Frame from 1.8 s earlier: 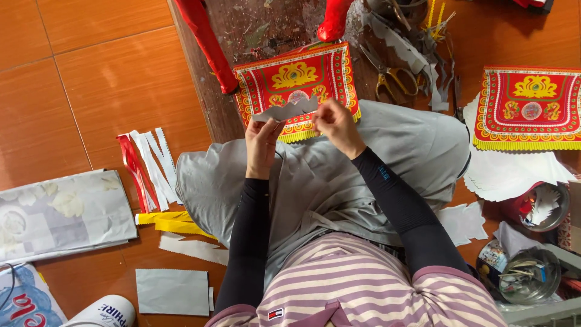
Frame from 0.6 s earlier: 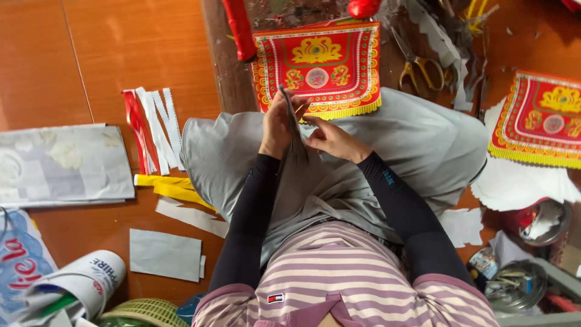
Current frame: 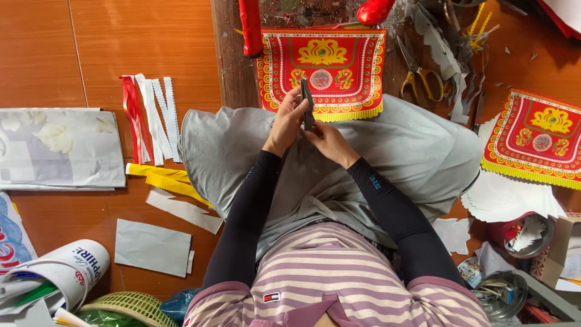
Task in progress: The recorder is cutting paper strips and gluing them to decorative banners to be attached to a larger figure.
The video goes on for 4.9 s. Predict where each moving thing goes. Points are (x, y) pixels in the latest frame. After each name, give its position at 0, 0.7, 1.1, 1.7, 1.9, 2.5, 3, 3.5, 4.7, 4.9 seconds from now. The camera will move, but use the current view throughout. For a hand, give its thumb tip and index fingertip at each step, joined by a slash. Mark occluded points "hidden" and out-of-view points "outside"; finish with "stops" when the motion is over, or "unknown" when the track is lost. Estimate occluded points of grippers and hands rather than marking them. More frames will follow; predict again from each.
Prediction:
stack of grey scalloped paper strips: (307, 105) (303, 116) (314, 106) (329, 101) (269, 70) (188, 37) (173, 52) stops
stack of grey-backed yellow paper cutouts: (183, 210) (183, 210) (183, 210) (183, 210) (183, 210) (183, 210) (183, 210) (183, 210) (271, 177) (279, 166)
left hand: (306, 100)/(307, 85) (299, 99)/(306, 96) (314, 111)/(317, 104) (313, 124)/(313, 118) (264, 99)/(264, 100) (187, 66)/(167, 61) (158, 129)/(161, 124) (165, 194)/(149, 211) (268, 178)/(267, 164) (266, 168)/(270, 160)
right hand: (306, 135)/(306, 128) (308, 131)/(310, 125) (312, 113)/(325, 96) (362, 86)/(359, 84) (355, 95)/(350, 91) (309, 135)/(302, 131) (261, 257)/(244, 248) (250, 282)/(229, 278) (293, 157)/(292, 153) (296, 156)/(299, 153)

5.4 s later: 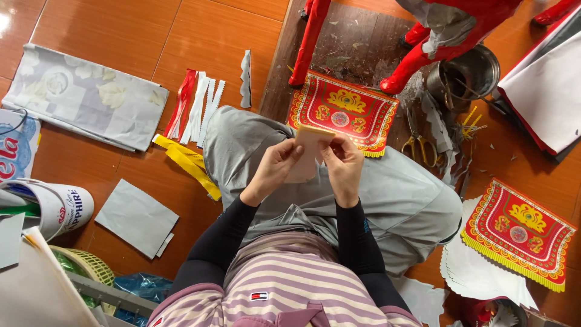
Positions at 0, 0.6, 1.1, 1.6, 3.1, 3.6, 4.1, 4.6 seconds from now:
stack of grey-backed yellow paper cutouts: (307, 153) (296, 158) (171, 205) (203, 206) stops
single yellow paper cutout: hidden (324, 146) (344, 143) (377, 132) (338, 118) (336, 123) (333, 118) (342, 123)
long glue brush: (461, 86) (461, 86) (461, 86) (461, 86) (358, 153) (361, 158) (361, 154) (379, 99)
left hand: (300, 148)/(307, 150) (286, 145)/(294, 147) (175, 179)/(176, 181) (314, 147)/(312, 107) (329, 118)/(336, 104) (328, 129)/(337, 98) (325, 128)/(333, 100) (331, 130)/(341, 110)
right hand: (322, 142)/(323, 139) (322, 148)/(329, 146) (358, 131)/(363, 125) (341, 116)/(347, 115) (372, 181)/(372, 170) (374, 179)/(373, 165) (370, 178)/(369, 165) (357, 142)/(353, 141)

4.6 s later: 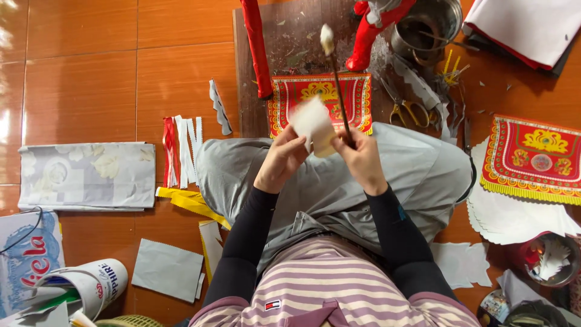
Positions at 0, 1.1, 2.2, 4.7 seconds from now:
single yellow paper cutout: (313, 125) (295, 119) (356, 151) (384, 19)
long glue brush: (339, 91) (327, 154) (466, 39) (466, 39)
left hand: (304, 137)/(309, 113) (276, 117)/(285, 108) (349, 158)/(373, 124) outside
right hand: (334, 139)/(331, 139) (355, 174)/(348, 161) (381, 102)/(377, 101) (368, 54)/(374, 42)

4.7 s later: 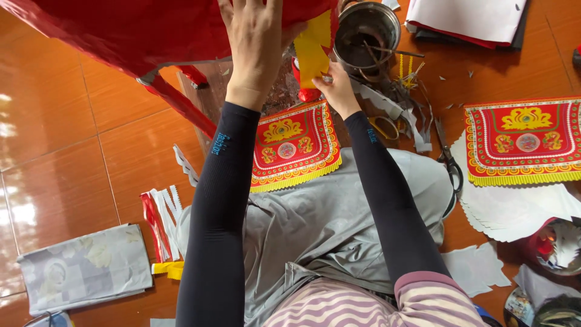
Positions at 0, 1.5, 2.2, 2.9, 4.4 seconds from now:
single yellow paper cutout: (313, 50) (283, 95) stops
long glue brush: (396, 52) hidden hidden (392, 72) (336, 201)
left hand: (303, 21)/outside (259, 113)/(243, 99) (266, 194)/(263, 187) (268, 193)/(265, 186) (289, 208)/(273, 179)
right hand: (313, 79)/(316, 66) (335, 137)/(338, 138) (396, 88)/(387, 70) (390, 92)/(387, 85) (351, 219)/(344, 208)

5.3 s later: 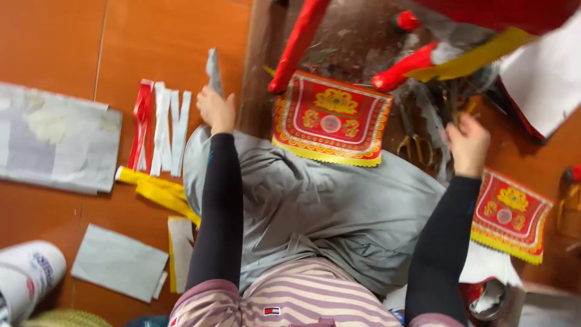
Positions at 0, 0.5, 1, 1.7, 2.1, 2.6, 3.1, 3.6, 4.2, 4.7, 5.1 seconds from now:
stack of grey scalloped paper strips: (214, 80) (304, 127) (313, 142) (310, 142) (295, 132) (213, 98) (210, 115) stops
single grey scalloped paper strip: hidden hidden hidden hidden (331, 141) (327, 142) (317, 136) (321, 109) (324, 112) (324, 122) (324, 140)
left hand: (232, 94)/(208, 88) (290, 138)/(288, 137) (301, 149)/(299, 147) (309, 156)/(313, 159) (293, 149)/(298, 151) (256, 113)/(248, 104) (315, 114)/(312, 109) (309, 94)/(313, 82) (324, 122)/(325, 96) (320, 129)/(324, 103) (283, 145)/(277, 120)
right hand: (450, 126)/(456, 118) (328, 156)/(318, 152) (321, 152)/(318, 153) (303, 167)/(302, 166) (311, 161)/(314, 160) (315, 159)/(320, 156) (313, 155)/(315, 152) (312, 137)/(319, 127) (311, 152)/(322, 135) (290, 172)/(305, 151) (297, 172)/(305, 159)

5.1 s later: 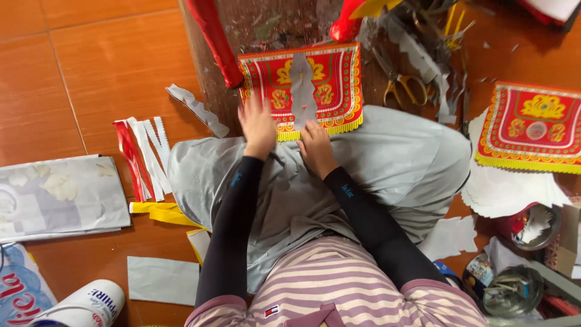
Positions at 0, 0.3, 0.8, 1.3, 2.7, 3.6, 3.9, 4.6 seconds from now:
single grey scalloped paper strip: (302, 91) (302, 91) (302, 91) (302, 91) (302, 91) (318, 130) (323, 144) (320, 151)
red and yellow fringed paper banner: (302, 91) (302, 91) (302, 91) (302, 91) (313, 101) (313, 68) (324, 142) (321, 143)
left hand: (278, 119)/(264, 96) (259, 113)/(245, 101) (270, 122)/(261, 108) (259, 115)/(253, 108) (247, 112)/(243, 109) (291, 131)/(287, 118) (251, 108)/(264, 99) (264, 114)/(268, 112)
right hand: (297, 143)/(302, 128) (301, 138)/(304, 137) (292, 144)/(290, 134) (290, 149)/(288, 144) (286, 139)/(289, 138) (327, 104)/(331, 101) (292, 189)/(293, 184) (372, 104)/(377, 97)

